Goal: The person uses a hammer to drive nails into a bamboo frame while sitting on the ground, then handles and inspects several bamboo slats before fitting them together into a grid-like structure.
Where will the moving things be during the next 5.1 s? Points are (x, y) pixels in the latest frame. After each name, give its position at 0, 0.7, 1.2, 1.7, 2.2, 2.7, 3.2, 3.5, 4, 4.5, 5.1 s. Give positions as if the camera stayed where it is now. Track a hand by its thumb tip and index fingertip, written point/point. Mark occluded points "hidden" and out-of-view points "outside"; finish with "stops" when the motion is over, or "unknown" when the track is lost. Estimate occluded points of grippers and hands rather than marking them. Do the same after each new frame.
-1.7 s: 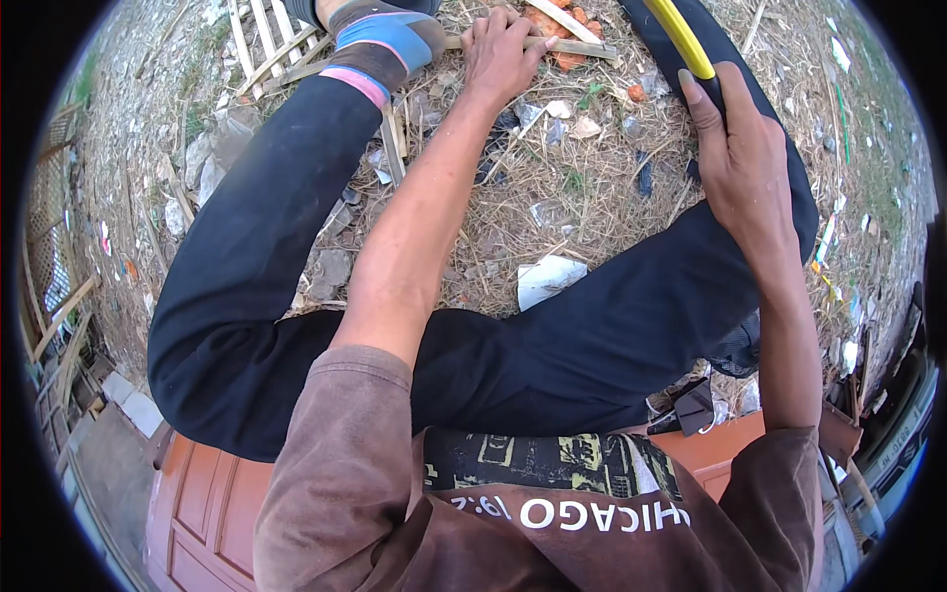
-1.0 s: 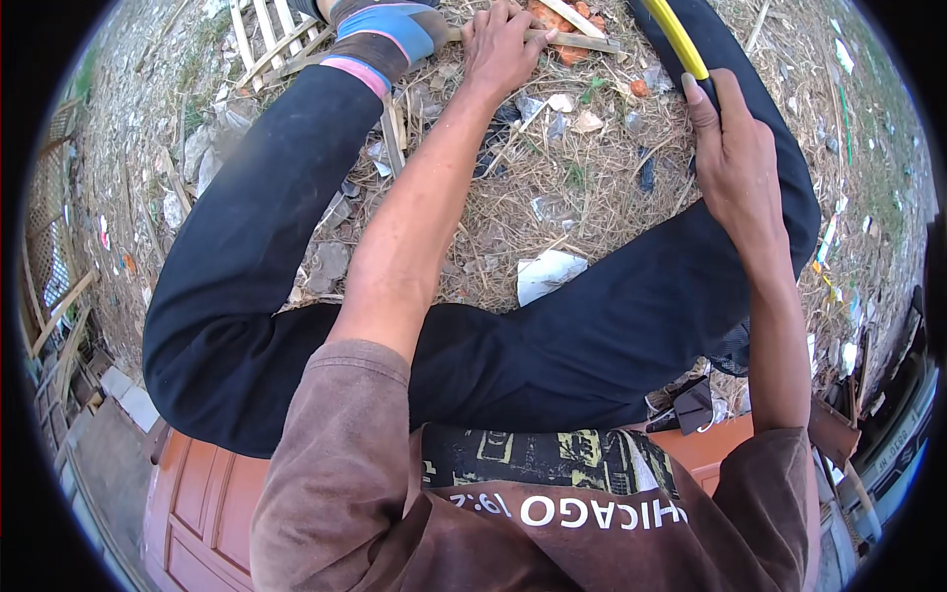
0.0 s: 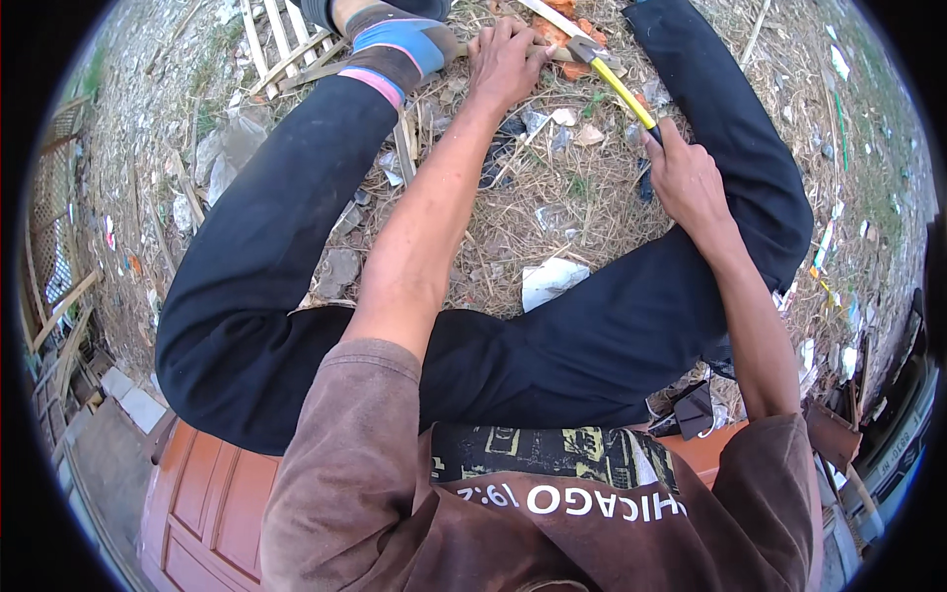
yellow-handled claw hammer: (639, 112) (725, 97) (738, 106) (744, 105) (742, 110) (755, 113) (757, 110) (753, 108) (743, 104) (760, 123) (743, 113)
crisscrossed bamboo slat frame: (463, 47) (483, 2) outside hidden outside outside outside (403, 18) (400, 60) (372, 43) outside
left hand: (551, 54)/(540, 45) (544, 44)/(523, 21) outside unknown
right hand: (649, 140)/(667, 141) (715, 110)/(701, 136) (735, 116)/(716, 139) (735, 120)/(715, 139) (734, 123)/(710, 145) (740, 120)/(723, 145) (741, 120)/(726, 145) (737, 119)/(723, 145) (727, 115)/(716, 144) (732, 130)/(729, 148) (717, 125)/(720, 142)

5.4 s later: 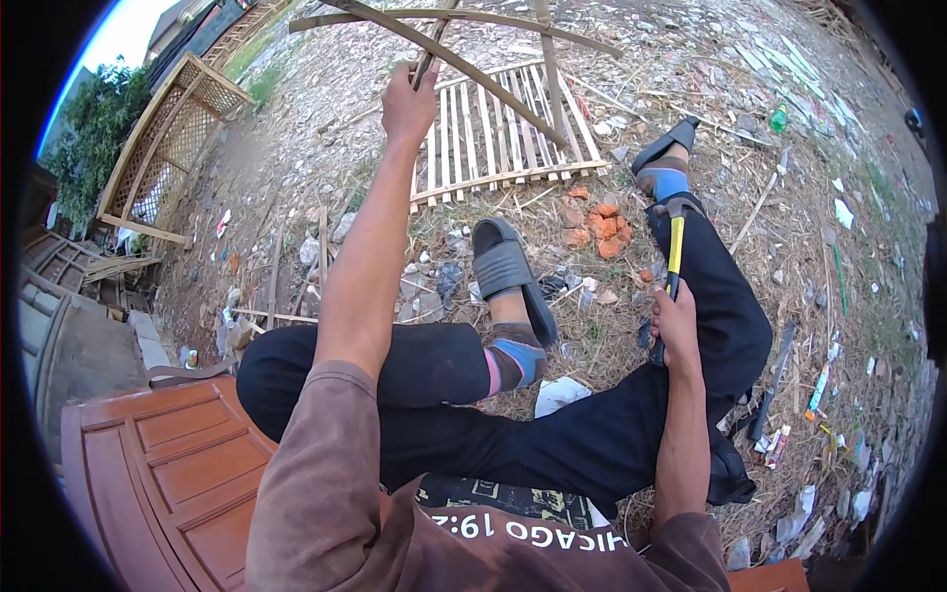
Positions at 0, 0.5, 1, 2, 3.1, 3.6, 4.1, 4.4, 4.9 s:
yellow-handled claw hammer: (675, 262) (656, 263) (660, 273) (638, 264) stops
crisscrossed bamboo slat frame: (481, 41) (585, 72) (524, 95) (524, 158) (515, 158) (506, 134) (515, 97) (543, 107) (562, 113)
left hand: (434, 69)/(419, 73) (479, 15)/(471, 27) (476, 75)/(478, 88) (516, 204)/(534, 216) (511, 190)/(528, 205) (507, 166)/(534, 183) (511, 203)/(511, 197) (416, 174)/(420, 169) (497, 234)/(484, 219)
right hand: (655, 286)/(657, 288) (651, 294)/(656, 277) (659, 306)/(669, 281) (527, 192)/(517, 183) (521, 195)/(513, 182) (521, 176)/(521, 159) (545, 129)/(544, 108) (566, 133)/(561, 114) (587, 143)/(582, 124)

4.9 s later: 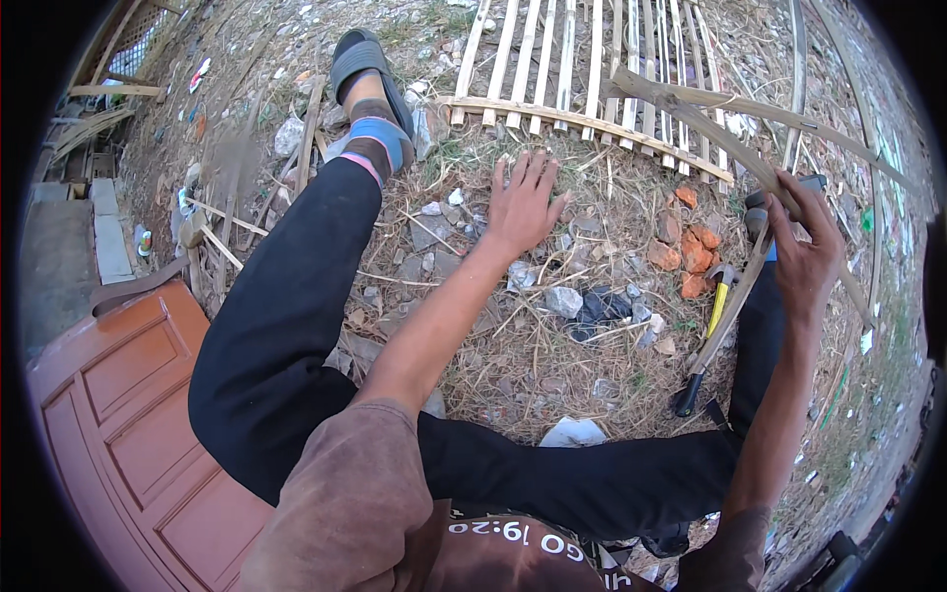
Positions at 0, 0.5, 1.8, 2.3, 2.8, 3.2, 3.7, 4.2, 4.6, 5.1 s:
crisscrossed bamboo slat frame: (777, 148) (774, 166) (786, 188) (765, 193) (764, 191) (749, 199) (739, 199) (714, 166) (714, 168) (723, 179)
left hand: (565, 195)/(554, 165) (576, 225)/(573, 211) (636, 134)/(629, 144) (614, 138)/(616, 147) (619, 170)/(585, 200) (617, 188)/(582, 214) (598, 154)/(578, 187) (603, 152)/(588, 184) (602, 149)/(586, 180) (600, 148)/(588, 175)
right hand: (772, 200)/(779, 172) (764, 214)/(772, 187) (743, 246)/(753, 220) (729, 247)/(735, 223) (724, 251)/(728, 229) (719, 256)/(722, 234) (758, 234)/(763, 207) (802, 306)/(768, 285) (771, 335)/(754, 306) (786, 337)/(775, 307)

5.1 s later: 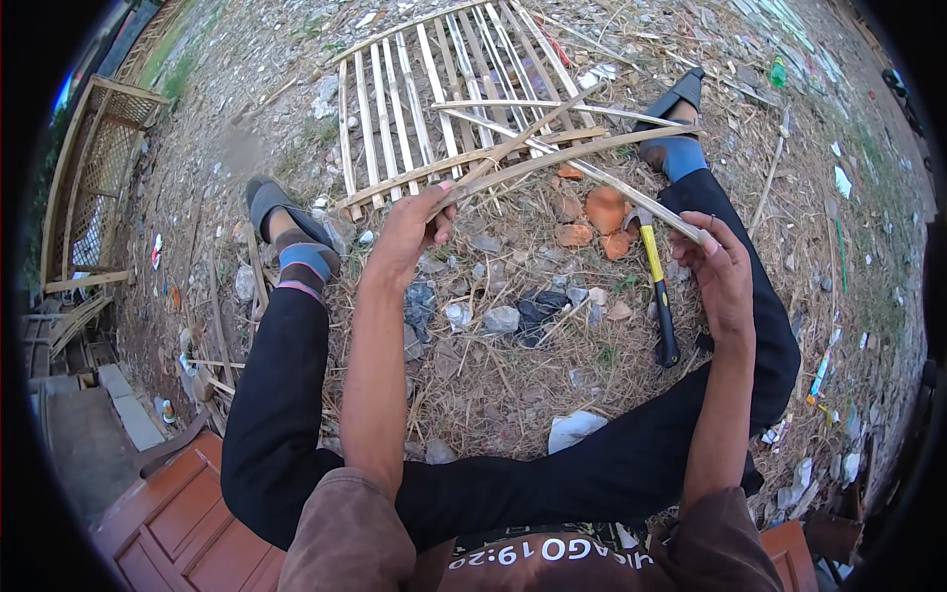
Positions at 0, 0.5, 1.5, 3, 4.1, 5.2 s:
yellow-handled claw hammer: (657, 272) (657, 272) (657, 272) (715, 277) (552, 294) (492, 331)
crisscrossed bamboo slat frame: (550, 142) (548, 140) (564, 125) (496, 182) (515, 199) (525, 204)
left hand: (444, 185)/(449, 211) (436, 176)/(450, 211) (442, 173)/(454, 202) (614, 274)/(625, 275) (448, 308)/(442, 303) (451, 312)/(451, 303)
right hand: (703, 236)/(682, 216) (713, 218)/(692, 207) (718, 189)/(709, 177) (697, 276)/(702, 270) (554, 306)/(556, 283) (511, 349)/(503, 326)

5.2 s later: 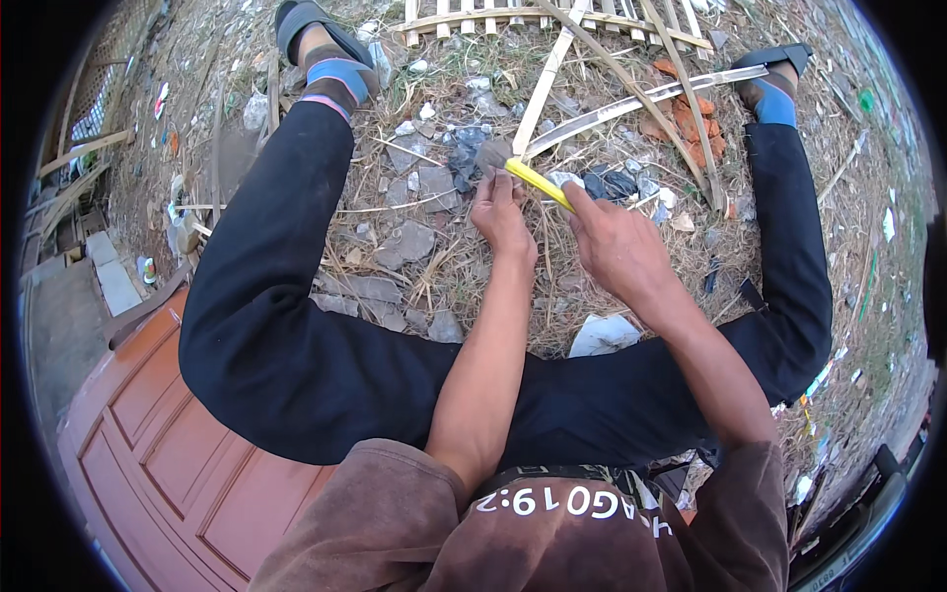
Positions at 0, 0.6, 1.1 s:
yellow-handled claw hammer: (559, 195) (755, 184) (748, 198)
left hand: (500, 169)/(500, 161) (514, 157)/(504, 153) (506, 150)/(500, 149)
right hand: (574, 223)/(571, 194) (737, 187)/(732, 179) (728, 204)/(728, 196)

